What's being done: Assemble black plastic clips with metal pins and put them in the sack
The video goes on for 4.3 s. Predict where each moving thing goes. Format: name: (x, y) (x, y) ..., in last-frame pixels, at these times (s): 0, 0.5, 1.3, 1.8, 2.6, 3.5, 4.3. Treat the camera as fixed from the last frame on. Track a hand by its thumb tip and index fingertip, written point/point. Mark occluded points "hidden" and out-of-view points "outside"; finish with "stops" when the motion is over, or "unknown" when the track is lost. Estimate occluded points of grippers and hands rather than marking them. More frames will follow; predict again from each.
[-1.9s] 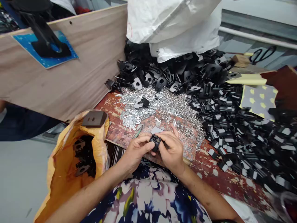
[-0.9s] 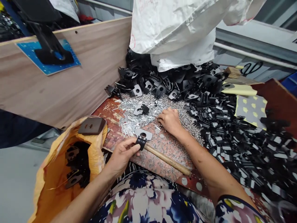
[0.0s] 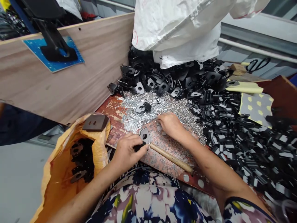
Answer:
wooden-handled hammer: (165, 154) (165, 154) hidden hidden (151, 145) (152, 145) (168, 149)
black plastic clip with round hole: (144, 138) (137, 134) (141, 138) (138, 138) hidden (113, 163) hidden
black plastic clip with round hole: (143, 108) (143, 108) (143, 108) (143, 108) (143, 108) (143, 108) (142, 136)
left hand: (148, 146)/(141, 154) (135, 138)/(132, 143) (138, 138)/(139, 142) (138, 140)/(137, 146) unknown
right hand: (160, 121)/(159, 125) (159, 117)/(156, 118) (146, 143)/(140, 143) (142, 146)/(138, 153) (165, 158)/(158, 147) (162, 153)/(157, 146) (162, 130)/(159, 125)

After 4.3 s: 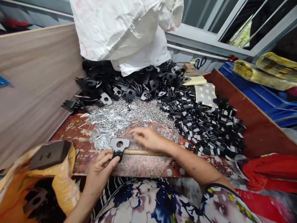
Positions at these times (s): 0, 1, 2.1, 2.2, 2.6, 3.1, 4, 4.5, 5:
black plastic clip with round hole: (119, 147) (136, 148) (132, 149) (134, 151) (131, 151) (127, 151) (123, 155) (126, 153) (127, 157)
left hand: (119, 157)/(116, 164) (138, 154)/(139, 155) (133, 158)/(132, 158) (134, 160)/(134, 159) (132, 157)/(131, 157) (126, 158)/(126, 160) (123, 162)/(117, 174) (123, 161)/(119, 172) (121, 161)/(118, 171)
right hand: (134, 136)/(130, 131) (142, 145)/(137, 146) (164, 140)/(162, 140) (165, 138)/(163, 139) (162, 132)/(162, 132) (157, 144)/(158, 147) (142, 135)/(139, 138) (125, 161)/(122, 166) (142, 133)/(146, 139)

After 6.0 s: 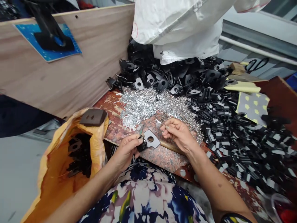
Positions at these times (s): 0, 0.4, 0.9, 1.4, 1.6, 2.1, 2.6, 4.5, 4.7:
wooden-handled hammer: (164, 143) (164, 143) (164, 143) (164, 143) (164, 143) (164, 143) (152, 139) (163, 136) (163, 136)
black plastic clip with round hole: (148, 141) (148, 139) (146, 138) (145, 140) (143, 144) (142, 139) (116, 154) hidden hidden
thin silver metal pin: (165, 125) (159, 132) (156, 135) (146, 140) (141, 141) hidden hidden hidden hidden
left hand: (144, 140)/(143, 145) (144, 137)/(143, 143) (141, 136)/(141, 141) (141, 136)/(143, 138) (140, 135)/(142, 136) (141, 139)/(139, 142) (114, 151)/(118, 144) (99, 148)/(104, 147) (113, 148)/(115, 147)
right hand: (166, 126)/(166, 125) (162, 130)/(163, 129) (158, 134)/(161, 126) (150, 141)/(148, 144) (144, 139)/(144, 142) (143, 147)/(137, 151) (152, 143)/(154, 141) (184, 87)/(180, 88) (193, 88)/(189, 87)

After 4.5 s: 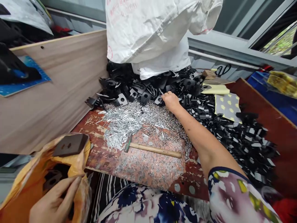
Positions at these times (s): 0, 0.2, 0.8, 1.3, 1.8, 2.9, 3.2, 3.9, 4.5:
black plastic clip with round hole: hidden hidden (160, 122) (159, 133) (152, 133) (145, 196) (140, 214) (161, 204) (154, 182)
left hand: (77, 183)/(84, 180) (94, 179)/(97, 177) (146, 151)/(141, 136) (154, 139)/(153, 124) (152, 134)/(152, 128) (140, 205)/(139, 192) outside/(135, 217) (161, 220)/(162, 215) (152, 194)/(151, 195)
right hand: (165, 97)/(162, 99) (173, 98)/(170, 97) (171, 122)/(169, 118) (163, 136)/(163, 131) (158, 131)/(153, 124) (187, 217)/(184, 198) outside (166, 201)/(163, 205) (167, 171)/(159, 171)

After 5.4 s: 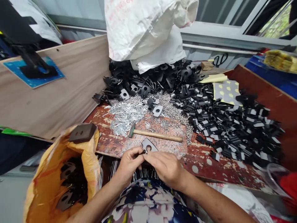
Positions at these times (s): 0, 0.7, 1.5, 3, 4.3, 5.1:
wooden-handled hammer: (155, 135) (155, 135) (155, 135) (143, 143) (144, 139) (144, 139)
black plastic clip with round hole: (148, 147) (131, 144) (132, 142) (117, 161) hidden hidden
black plastic clip with round hole: (157, 111) (157, 111) (157, 111) (157, 111) (145, 151) (157, 148)
left hand: (148, 155)/(142, 162) (123, 145)/(124, 151) (126, 143)/(129, 146) (112, 150)/(115, 159) (143, 151)/(144, 148) (157, 154)/(157, 156)
right hand: (154, 163)/(143, 158) (148, 116)/(146, 120) (132, 151)/(127, 155) (160, 154)/(153, 143) (204, 141)/(198, 135) (162, 154)/(152, 148)

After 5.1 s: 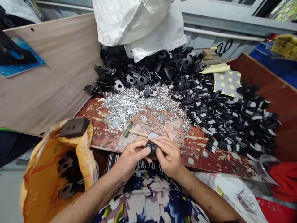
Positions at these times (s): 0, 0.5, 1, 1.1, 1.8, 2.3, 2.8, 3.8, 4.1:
black plastic clip with round hole: (153, 142) (144, 138) (144, 141) (142, 142) (129, 135) (135, 138) (133, 138) (113, 160) (115, 156)
thin silver metal pin: hidden hidden hidden hidden (141, 117) (137, 136) (126, 142) hidden hidden
left hand: (151, 150)/(152, 151) (141, 143)/(140, 146) (146, 150)/(141, 156) (143, 150)/(139, 158) (117, 136)/(119, 139) (126, 135)/(129, 142) (124, 136)/(127, 141) (104, 150)/(111, 152) (108, 146)/(109, 156)
right hand: (157, 149)/(147, 143) (166, 112)/(166, 114) (147, 155)/(148, 145) (145, 157)/(146, 146) (144, 117)/(143, 117) (140, 135)/(142, 136) (132, 141)/(127, 144) (153, 139)/(157, 138) (157, 148)/(147, 137)

